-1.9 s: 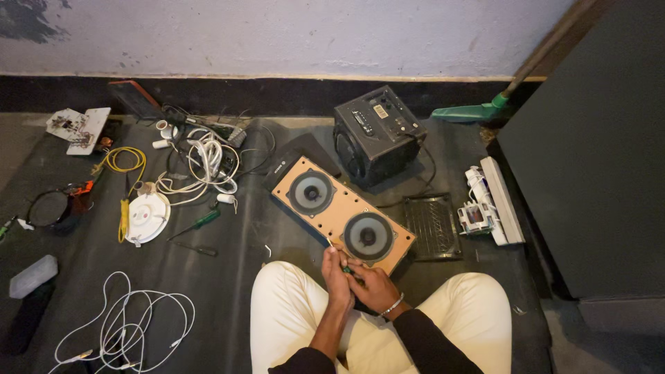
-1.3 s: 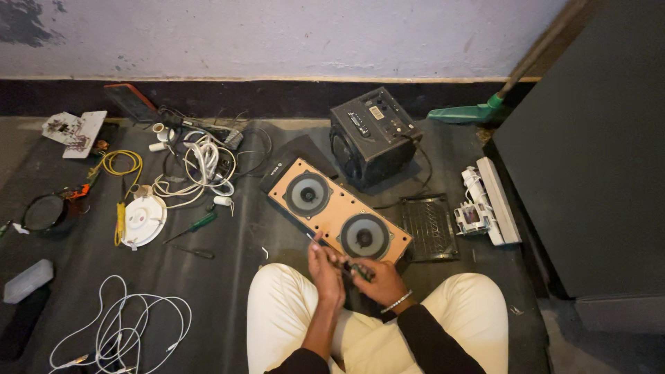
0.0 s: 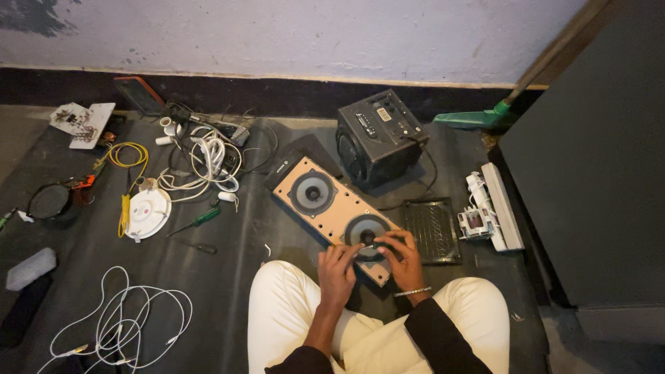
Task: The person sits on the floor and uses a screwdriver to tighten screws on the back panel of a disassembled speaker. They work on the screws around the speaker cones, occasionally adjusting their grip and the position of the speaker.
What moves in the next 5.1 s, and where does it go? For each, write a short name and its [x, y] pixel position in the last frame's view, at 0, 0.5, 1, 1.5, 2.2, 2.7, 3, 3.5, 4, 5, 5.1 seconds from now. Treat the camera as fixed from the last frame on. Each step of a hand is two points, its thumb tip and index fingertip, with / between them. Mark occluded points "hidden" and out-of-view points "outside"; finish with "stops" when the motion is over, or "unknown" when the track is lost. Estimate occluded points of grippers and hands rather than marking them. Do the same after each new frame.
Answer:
green-handled screwdriver: [374, 245] [374, 250] [383, 244] [384, 246] [387, 253] [385, 242] [385, 244] [381, 246] [385, 242] [392, 238] [392, 239]
left hand: [350, 261]/[361, 244] [355, 257]/[356, 246] [353, 256]/[354, 252] [358, 259]/[359, 260] [355, 269]/[359, 259] [363, 261]/[364, 256] [361, 260]/[361, 256] [361, 261]/[363, 260] [359, 257]/[357, 248] [338, 267]/[333, 255] [338, 271]/[330, 256]
right hand: [379, 250]/[378, 240] [376, 255]/[380, 236] [389, 243]/[394, 230] [385, 245]/[396, 224] [381, 251]/[397, 243] [387, 243]/[395, 217] [382, 246]/[395, 226] [375, 253]/[386, 229] [384, 246]/[401, 220] [395, 239]/[414, 219] [395, 239]/[414, 219]

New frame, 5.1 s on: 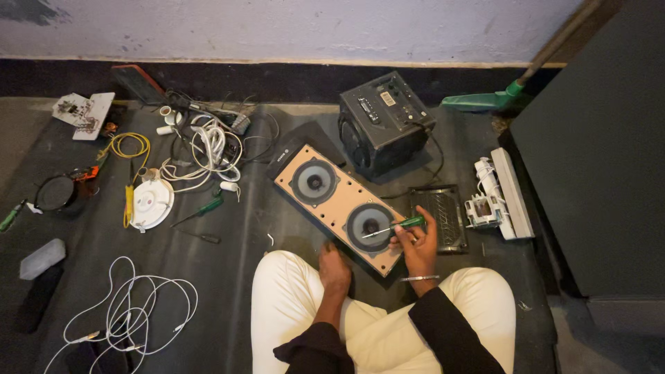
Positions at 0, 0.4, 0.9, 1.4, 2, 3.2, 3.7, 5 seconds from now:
green-handled screwdriver: [395, 228] [394, 228] [397, 227] [400, 228] [400, 229] [391, 233] [386, 237] [373, 240]
left hand: [341, 259]/[333, 245] [341, 255]/[332, 246] [353, 241]/[347, 232] [368, 252]/[366, 245] stops
right hand: [398, 228]/[417, 208] [398, 228]/[418, 208] [398, 227]/[420, 207] [398, 227]/[419, 206] [401, 226]/[422, 206] [389, 234]/[402, 208] [382, 240]/[392, 214] [373, 250]/[373, 235]

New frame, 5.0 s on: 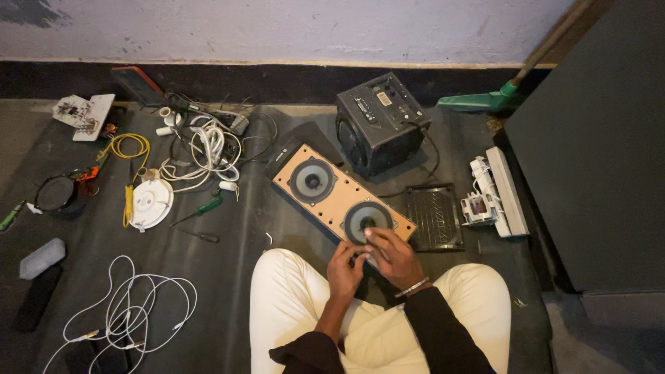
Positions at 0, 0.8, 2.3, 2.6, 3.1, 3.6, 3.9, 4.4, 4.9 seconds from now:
right hand: [371, 248]/[370, 234] [374, 246]/[370, 235] [365, 252]/[366, 238] [373, 251]/[365, 239] [368, 252]/[369, 239] [369, 253]/[364, 239] [374, 255]/[358, 243] [364, 253]/[372, 244] [368, 251]/[367, 244]

